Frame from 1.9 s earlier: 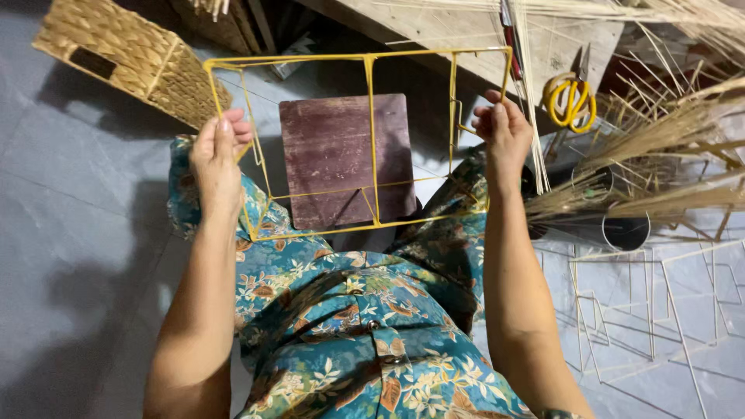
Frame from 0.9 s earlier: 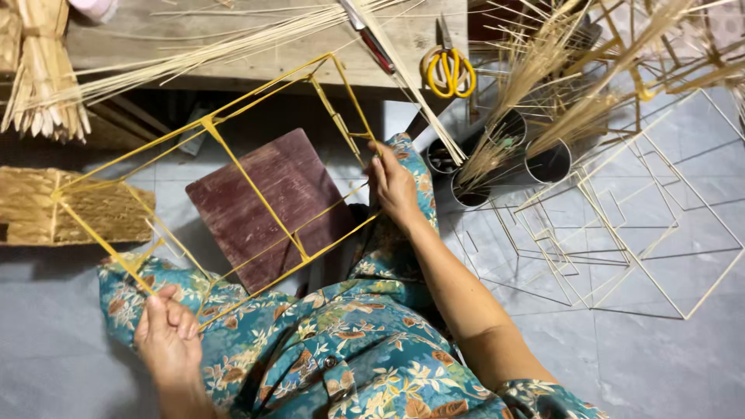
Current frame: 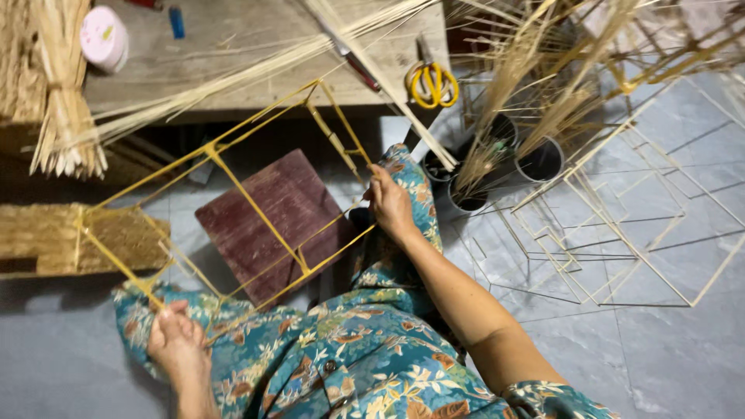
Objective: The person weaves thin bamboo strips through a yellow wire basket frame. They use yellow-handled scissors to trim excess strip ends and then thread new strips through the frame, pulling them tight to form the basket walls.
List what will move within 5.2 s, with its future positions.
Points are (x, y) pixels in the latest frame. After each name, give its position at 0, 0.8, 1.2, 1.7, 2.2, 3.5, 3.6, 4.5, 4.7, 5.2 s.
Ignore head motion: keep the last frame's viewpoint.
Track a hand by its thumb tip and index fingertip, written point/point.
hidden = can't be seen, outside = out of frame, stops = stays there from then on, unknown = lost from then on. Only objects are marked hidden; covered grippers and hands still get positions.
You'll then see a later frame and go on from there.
yellow wire basket frame: (242, 209) (265, 200) (269, 199) (262, 196) (265, 201) (260, 202) (262, 200) (266, 201) (260, 204) (208, 213)
tied bundle of dried flat strips: (64, 87) (64, 87) (64, 87) (64, 87) (48, 79) (50, 51) (27, 47) (38, 133) (116, 135) (259, 143)
left hand: (163, 310)/(184, 306) (166, 306)/(187, 294) (163, 307)/(181, 293) (28, 270)/(23, 263) (102, 137)/(76, 107) (65, 124)/(16, 109) (34, 120)/outside (68, 287)/(51, 248) (129, 296)/(111, 258) (229, 308)/(210, 269)
right hand: (373, 178)/(370, 165) (376, 170)/(369, 166) (375, 174)/(371, 166) (359, 151)/(352, 140) (363, 156)/(357, 145) (362, 156)/(355, 144) (362, 156)/(356, 144) (361, 155)/(353, 147) (363, 156)/(367, 129) (307, 119)/(296, 103)

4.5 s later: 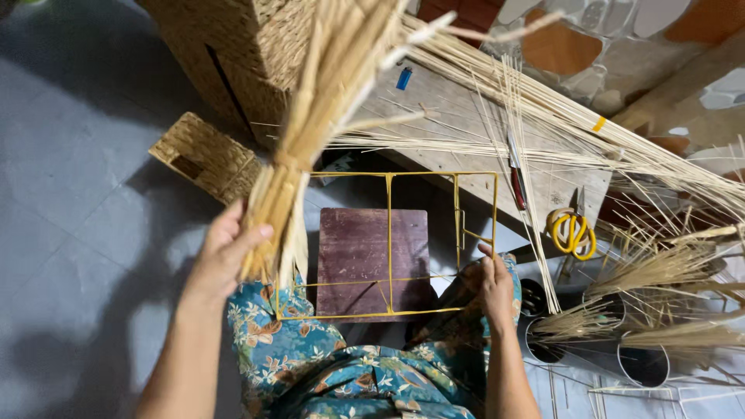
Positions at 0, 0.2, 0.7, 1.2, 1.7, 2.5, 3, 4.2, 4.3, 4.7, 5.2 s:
tied bundle of dried flat strips: (317, 122) (357, 150) (431, 206) (428, 225) (427, 252) (265, 141) (327, 62) (349, 138) (349, 138) (349, 138) hidden
flat tan weaving strip: hidden hidden hidden (517, 204) (536, 209) (570, 318) (568, 313) (396, 333) (398, 335) (409, 296) (499, 285)
left hand: (268, 230)/(271, 195) (295, 261)/(296, 225) (333, 313)/(335, 272) (333, 328)/(335, 286) (345, 340)/(350, 298) (242, 255)/(220, 202) (339, 77)/(321, 31) (387, 298)/(398, 297) (391, 304)/(402, 301) (346, 299)/(348, 285) (279, 291)/(287, 281)
right hand: (486, 258)/(481, 246) (491, 261)/(507, 243) (503, 225)/(499, 207) (495, 212)/(506, 208) (519, 212)/(526, 221) (634, 285)/(629, 285) (623, 282)/(622, 279) (402, 358)/(395, 348) (408, 342)/(405, 318) (427, 314)/(420, 295) (495, 292)/(493, 277)

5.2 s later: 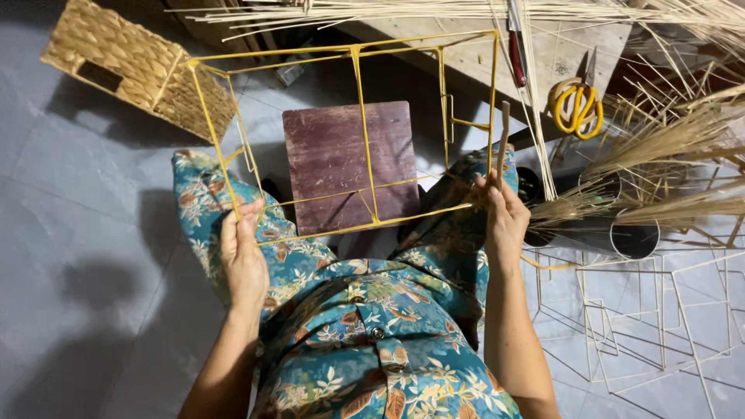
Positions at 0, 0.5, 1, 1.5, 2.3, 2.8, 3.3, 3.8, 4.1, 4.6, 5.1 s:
yellow wire basket frame: (359, 134) (369, 138) (362, 121) (360, 114) (353, 114) (341, 115) (331, 115) (324, 116) (314, 117) (317, 114) (331, 112)
flat tan weaving strip: (498, 180) (509, 192) (506, 139) (509, 128) (389, 242) (354, 221) (324, 216) (316, 224) (292, 257) (300, 176) (264, 77)
left hand: (241, 218)/(250, 205) (223, 215)/(239, 196) (225, 173)/(241, 157) (223, 170)/(254, 167) (228, 193)/(234, 181) (229, 190)/(238, 177) (233, 187)/(239, 181) (227, 198)/(229, 195) (234, 201)/(229, 190) (236, 201)/(239, 188) (254, 185)/(246, 183)
right hand: (494, 189)/(492, 172) (509, 200)/(514, 179) (509, 149)/(505, 135) (511, 139)/(505, 125) (392, 246)/(388, 252) (353, 227)/(357, 231) (322, 220)/(324, 226) (312, 230)/(308, 238) (291, 268)/(288, 268) (256, 150)/(250, 179) outside/(319, 6)

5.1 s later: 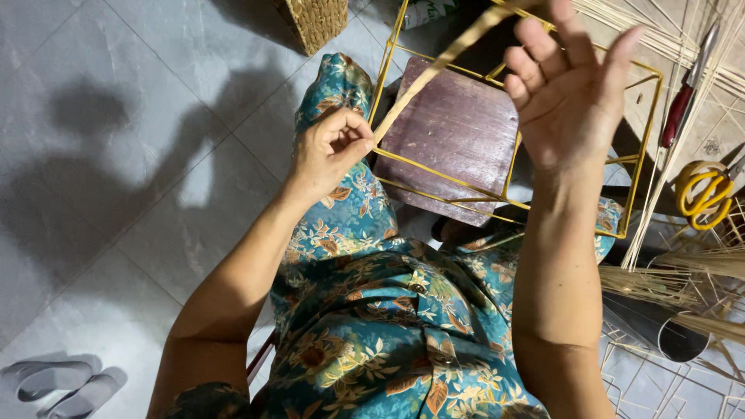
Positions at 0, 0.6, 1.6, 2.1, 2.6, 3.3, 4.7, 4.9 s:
yellow wire basket frame: (516, 122) (518, 122) (518, 120) (495, 117) (504, 119) stops
flat tan weaving strip: (454, 49) (447, 72) (562, 82) (421, 48) (433, 39) (433, 37) (442, 33) (437, 33)
left hand: (373, 142)/(369, 138) (370, 146)/(370, 138) (381, 148)/(378, 140) (356, 142)/(355, 148) (363, 138)/(365, 134) (364, 138)/(366, 132) stops
right hand: (656, 18)/(557, 5) (394, 169)/(414, 122) (609, 14)/(536, 26) (609, 157)/(600, 147) (636, 184)/(655, 179) (668, 162)/(667, 162) (667, 168)/(681, 174) (671, 162)/(677, 169)

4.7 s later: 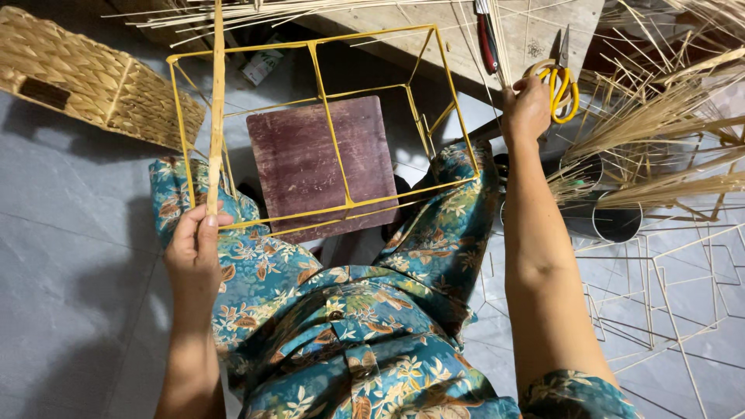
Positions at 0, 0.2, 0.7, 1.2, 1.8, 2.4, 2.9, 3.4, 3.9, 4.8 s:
flat tan weaving strip: (218, 99) (218, 100) (219, 99) (219, 110) (219, 131) (207, 141) (205, 143) (216, 130) (216, 124) (272, 180)
thin bamboo stick: hidden hidden (547, 47) (446, 76) (287, 121) (237, 197) (234, 199) (235, 202) (237, 197) (229, 205)
left hand: (211, 217)/(216, 205) (210, 217)/(217, 205) (212, 217)/(218, 206) (219, 219)/(216, 210) (234, 197)/(229, 202) (232, 196)/(220, 195) (232, 198)/(215, 190) (227, 196)/(225, 181) (231, 197)/(245, 194) (244, 224)/(234, 210)
right hand: (507, 84)/(521, 84) (508, 78)/(517, 80) (538, 60)/(538, 53) outside (296, 78)/(299, 80) (230, 187)/(240, 184) (224, 187)/(230, 186) (277, 243)/(268, 233) (232, 197)/(214, 164) (285, 245)/(294, 259)

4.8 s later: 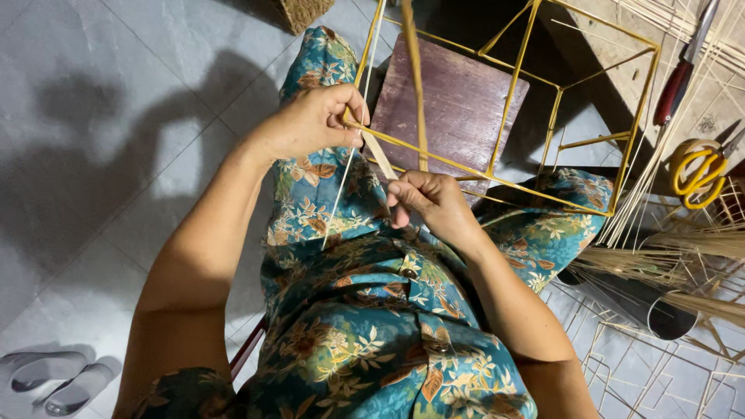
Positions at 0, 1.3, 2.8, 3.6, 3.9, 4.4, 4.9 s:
yellow wire basket frame: (501, 102) (505, 98) (508, 97) (506, 84) (501, 89) (497, 86) (503, 86)
flat tan weaving strip: (419, 116) (525, 54) (479, 41) outside (426, 21) stops
thin bamboo stick: (359, 116) (359, 114) (371, 113) (369, 84) (368, 58) (361, 58) (367, 53)
left hand: (360, 143)/(360, 124) (369, 114)/(355, 120) (359, 155)/(362, 160) (366, 120)/(364, 107) (357, 122)/(350, 131) (353, 119)/(350, 124) (359, 114)/(353, 118)
right hand: (394, 186)/(391, 203) (565, 84)/(524, 88) (510, 22)/(468, 32) outside outside (639, 146)/(651, 149) (656, 127)/(662, 138)

